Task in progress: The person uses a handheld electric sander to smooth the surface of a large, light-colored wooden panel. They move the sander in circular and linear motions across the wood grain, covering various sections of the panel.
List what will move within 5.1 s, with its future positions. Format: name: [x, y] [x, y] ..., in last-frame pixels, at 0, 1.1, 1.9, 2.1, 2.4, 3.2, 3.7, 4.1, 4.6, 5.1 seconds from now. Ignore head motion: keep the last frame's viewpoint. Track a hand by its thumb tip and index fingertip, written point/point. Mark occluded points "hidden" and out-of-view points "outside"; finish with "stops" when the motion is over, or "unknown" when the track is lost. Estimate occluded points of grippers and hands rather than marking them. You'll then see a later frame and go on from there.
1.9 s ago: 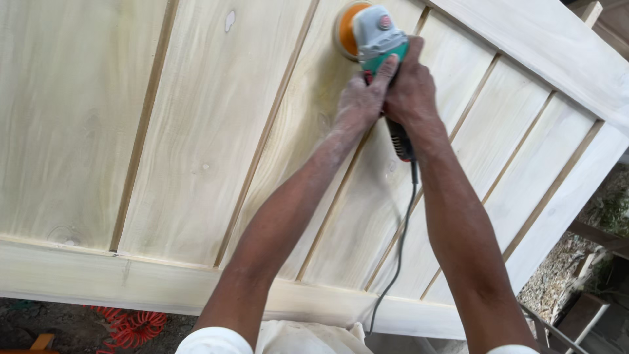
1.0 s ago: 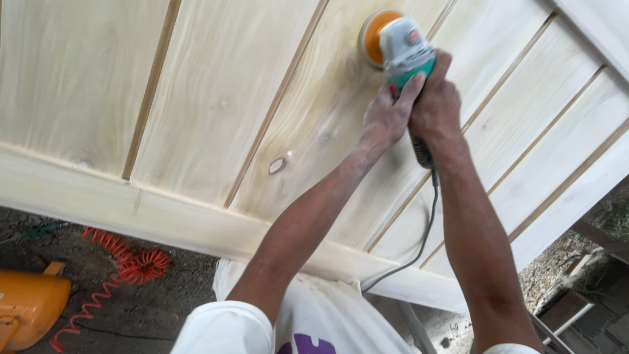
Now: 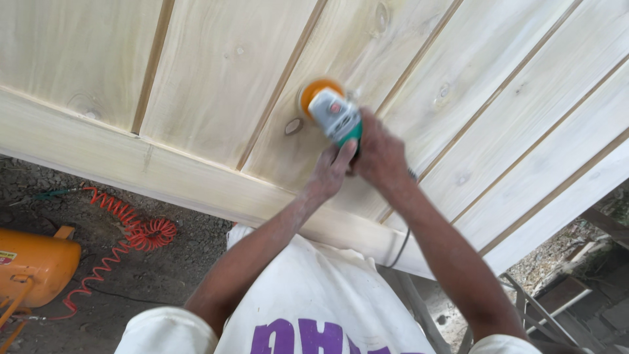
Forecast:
teal and silver electric sander with orange disc: [346, 130] [377, 63] [306, 171] [296, 196] [331, 151] [339, 169] [431, 22] outside outside outside
left hand: [352, 142]/[358, 145] [383, 77]/[384, 93] [311, 183]/[320, 188] [303, 206]/[309, 217] [335, 165]/[338, 164] [344, 185]/[349, 180] [439, 34]/[429, 45] outside [453, 6]/[431, 22] outside
right hand: [346, 155]/[361, 110] [368, 81]/[395, 43] [310, 187]/[322, 149] [304, 210]/[307, 174] [330, 167]/[350, 133] [337, 196]/[357, 152] [413, 45]/[458, 5] outside [424, 15]/outside outside

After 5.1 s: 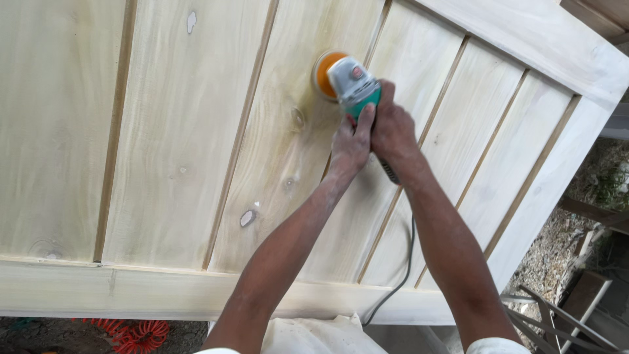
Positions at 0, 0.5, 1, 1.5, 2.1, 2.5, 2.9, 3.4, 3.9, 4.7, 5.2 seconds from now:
teal and silver electric sander with orange disc: [363, 98] [384, 60] [300, 206] [269, 270] [252, 257] [212, 241] [204, 239] [259, 186] [307, 107] [361, 25] [341, 41]
left hand: [370, 107]/[361, 111] [394, 67]/[377, 77] [303, 216]/[310, 209] [271, 285]/[279, 268] [253, 269]/[261, 263] [216, 252]/[232, 245] [206, 250]/[225, 235] [262, 199]/[277, 184] [310, 117]/[323, 115] [367, 27]/[362, 54] [342, 47]/[326, 66]
right hand: [356, 111]/[382, 85] [375, 78]/[405, 51] [296, 230]/[311, 196] [269, 292]/[280, 254] [246, 280]/[260, 244] [222, 264]/[221, 227] [223, 262]/[216, 224] [265, 215]/[268, 173] [298, 120]/[318, 89] [351, 46]/[385, 8] [320, 61]/[360, 33]

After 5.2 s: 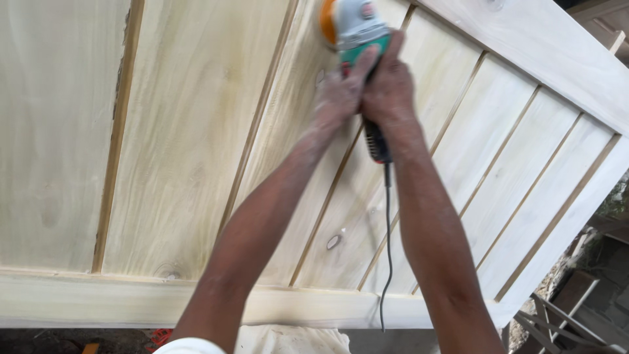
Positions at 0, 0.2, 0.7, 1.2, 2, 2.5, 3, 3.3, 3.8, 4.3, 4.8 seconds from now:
teal and silver electric sander with orange disc: [366, 47] [314, 77] [335, 31] [390, 65] [362, 20] [368, 27] [334, 56] [340, 28] [328, 6] [323, 20] [391, 38]
left hand: [369, 55]/[349, 71] [319, 80]/[329, 85] [340, 39]/[345, 49] [393, 74]/[378, 91] [370, 27]/[361, 39] [376, 33]/[362, 53] [339, 73]/[339, 59] [344, 38]/[358, 41] [334, 25]/[347, 24] [328, 37]/[329, 27] [400, 49]/[387, 72]
right hand: [346, 68]/[385, 39] [309, 101]/[336, 57] [323, 51]/[358, 16] [371, 79]/[413, 60] [354, 37]/[389, 4] [349, 47]/[391, 14] [334, 83]/[358, 41] [331, 54]/[362, 10] [324, 44]/outside [321, 51]/[351, 0] [369, 57]/[414, 27]

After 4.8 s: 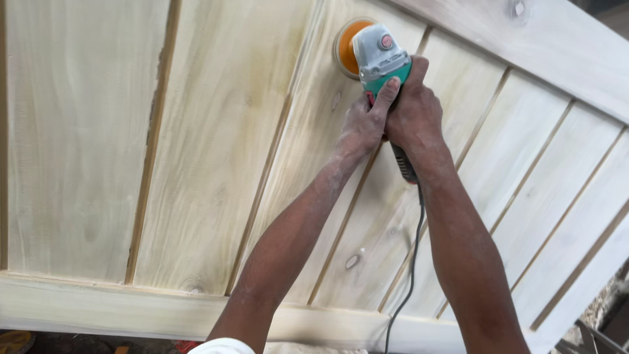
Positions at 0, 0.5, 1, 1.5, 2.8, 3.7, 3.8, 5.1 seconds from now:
teal and silver electric sander with orange disc: [386, 75] [384, 71] [330, 97] [337, 126] [353, 81] [380, 110] [367, 139] [352, 236]
left hand: [394, 83]/[389, 104] [390, 80]/[382, 98] [335, 102]/[342, 101] [344, 138]/[345, 127] [358, 91]/[362, 87] [387, 119]/[385, 117] [376, 148]/[374, 138] [357, 249]/[359, 235]
right hand: [369, 92]/[406, 64] [371, 86]/[405, 66] [326, 119]/[352, 84] [336, 145]/[356, 111] [353, 107]/[374, 71] [371, 129]/[399, 99] [366, 154]/[385, 121] [352, 259]/[366, 220]

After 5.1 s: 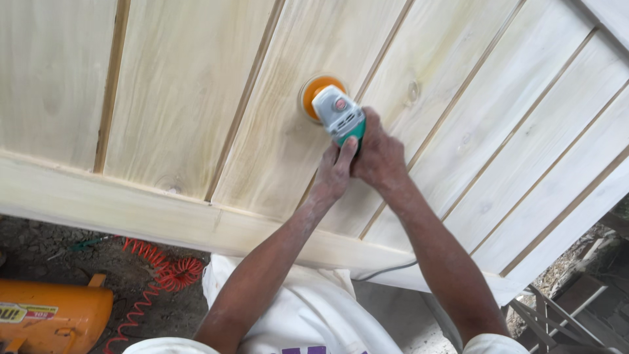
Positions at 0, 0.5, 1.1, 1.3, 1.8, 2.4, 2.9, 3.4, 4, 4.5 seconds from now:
teal and silver electric sander with orange disc: [348, 127] [295, 212] [341, 122] [366, 71] [345, 108] [306, 191] [366, 53] [297, 176] [295, 157] [334, 60]
left hand: [352, 138]/[354, 130] [301, 222]/[307, 219] [350, 135]/[357, 144] [372, 79]/[372, 89] [351, 120]/[354, 126] [316, 207]/[322, 197] [372, 65]/[375, 84] [304, 188]/[312, 193] [304, 170]/[316, 173] [340, 72]/[347, 93]
right hand: [343, 152]/[367, 110] [304, 234]/[312, 184] [345, 153]/[357, 101] [360, 92]/[383, 50] [346, 123]/[365, 90] [316, 205]/[318, 167] [359, 72]/[385, 36] [302, 187]/[310, 151] [303, 172]/[307, 131] [327, 77]/[347, 41]

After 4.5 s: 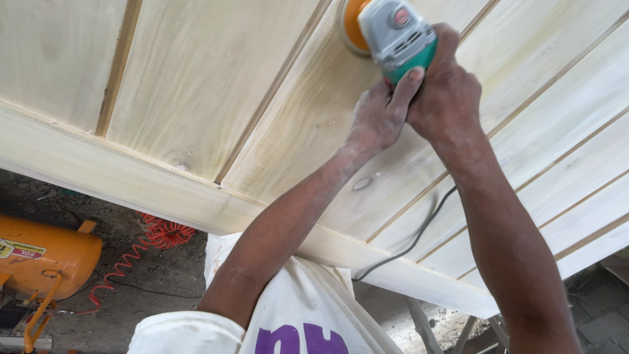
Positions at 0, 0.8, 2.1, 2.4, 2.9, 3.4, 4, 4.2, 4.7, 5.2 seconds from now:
teal and silver electric sander with orange disc: [409, 55] [297, 224] [423, 106] [344, 186] [370, 157] [457, 52] [329, 200] [316, 212] [312, 223] [273, 197]
left hand: [416, 74]/[407, 93] [301, 236]/[305, 232] [428, 122]/[422, 116] [346, 203]/[349, 192] [375, 176]/[375, 166] [477, 62]/[461, 63] [332, 216]/[336, 197] [317, 225]/[324, 213] [313, 238]/[321, 223] [273, 211]/[288, 199]
right hand: [395, 73]/[435, 38] [313, 239]/[317, 199] [401, 127]/[449, 95] [345, 202]/[366, 171] [369, 181]/[395, 143] [448, 69]/[491, 45] [327, 220]/[352, 187] [316, 228]/[335, 200] [311, 235]/[330, 209] [275, 220]/[289, 187]

